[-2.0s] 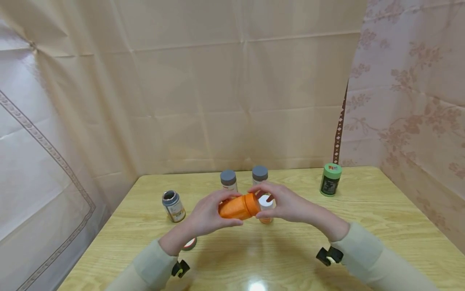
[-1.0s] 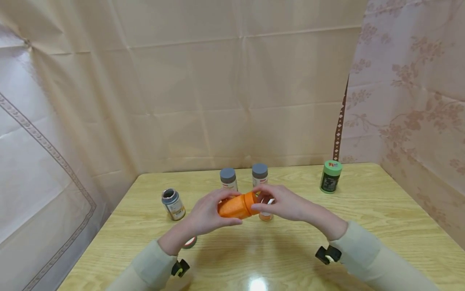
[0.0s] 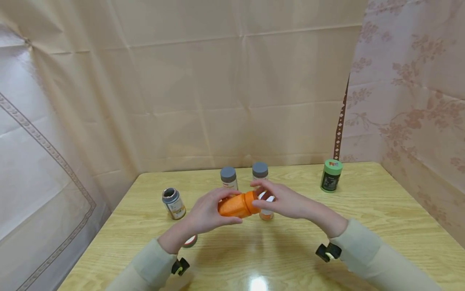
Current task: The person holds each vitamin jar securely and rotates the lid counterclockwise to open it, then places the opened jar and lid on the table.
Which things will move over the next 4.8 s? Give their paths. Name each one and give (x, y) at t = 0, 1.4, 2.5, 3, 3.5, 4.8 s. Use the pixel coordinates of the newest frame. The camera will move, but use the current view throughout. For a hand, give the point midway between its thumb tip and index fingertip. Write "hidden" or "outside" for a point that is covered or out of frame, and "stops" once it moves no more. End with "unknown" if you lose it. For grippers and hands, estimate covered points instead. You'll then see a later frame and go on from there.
orange vitamin jar: (232, 207) (231, 206) (231, 207) (231, 206) (230, 205) (206, 195)
orange jar lid: (252, 201) (252, 201) (252, 200) (252, 200) (255, 198) (243, 197)
left hand: (242, 207) (242, 207) (243, 208) (242, 206) (239, 206) (211, 195)
right hand: (251, 195) (251, 202) (249, 202) (251, 201) (253, 200) (241, 198)

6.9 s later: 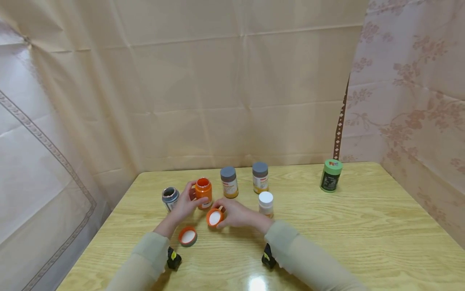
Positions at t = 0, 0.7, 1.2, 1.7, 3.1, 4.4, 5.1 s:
left hand: (205, 189) (205, 189) (205, 189) (200, 183) (227, 180) (230, 176) (235, 180)
right hand: (215, 219) (215, 224) (216, 222) (225, 212) (273, 188) (296, 202) (303, 204)

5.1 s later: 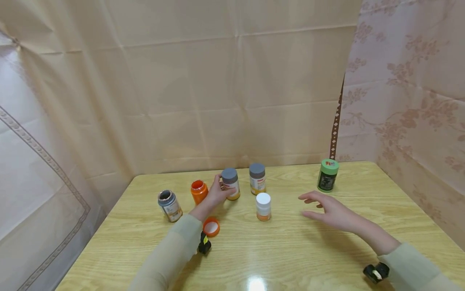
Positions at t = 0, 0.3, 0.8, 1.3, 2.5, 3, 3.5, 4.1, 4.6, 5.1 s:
vitamin jar with white and yellow label: (232, 189) (232, 189) (231, 188) (232, 194) (239, 197) (240, 198) (241, 200) stops
gray jar lid with orange rim: (230, 175) (230, 175) (228, 172) (236, 176) (255, 190) (255, 192) (257, 193) (257, 197) stops
left hand: (232, 181) (232, 182) (231, 179) (235, 185) (248, 197) (248, 198) (249, 200) stops
right hand: (301, 205) (301, 205) (297, 198) (282, 189) (255, 189) (255, 190) (256, 191) (253, 193) (255, 195) (255, 198)

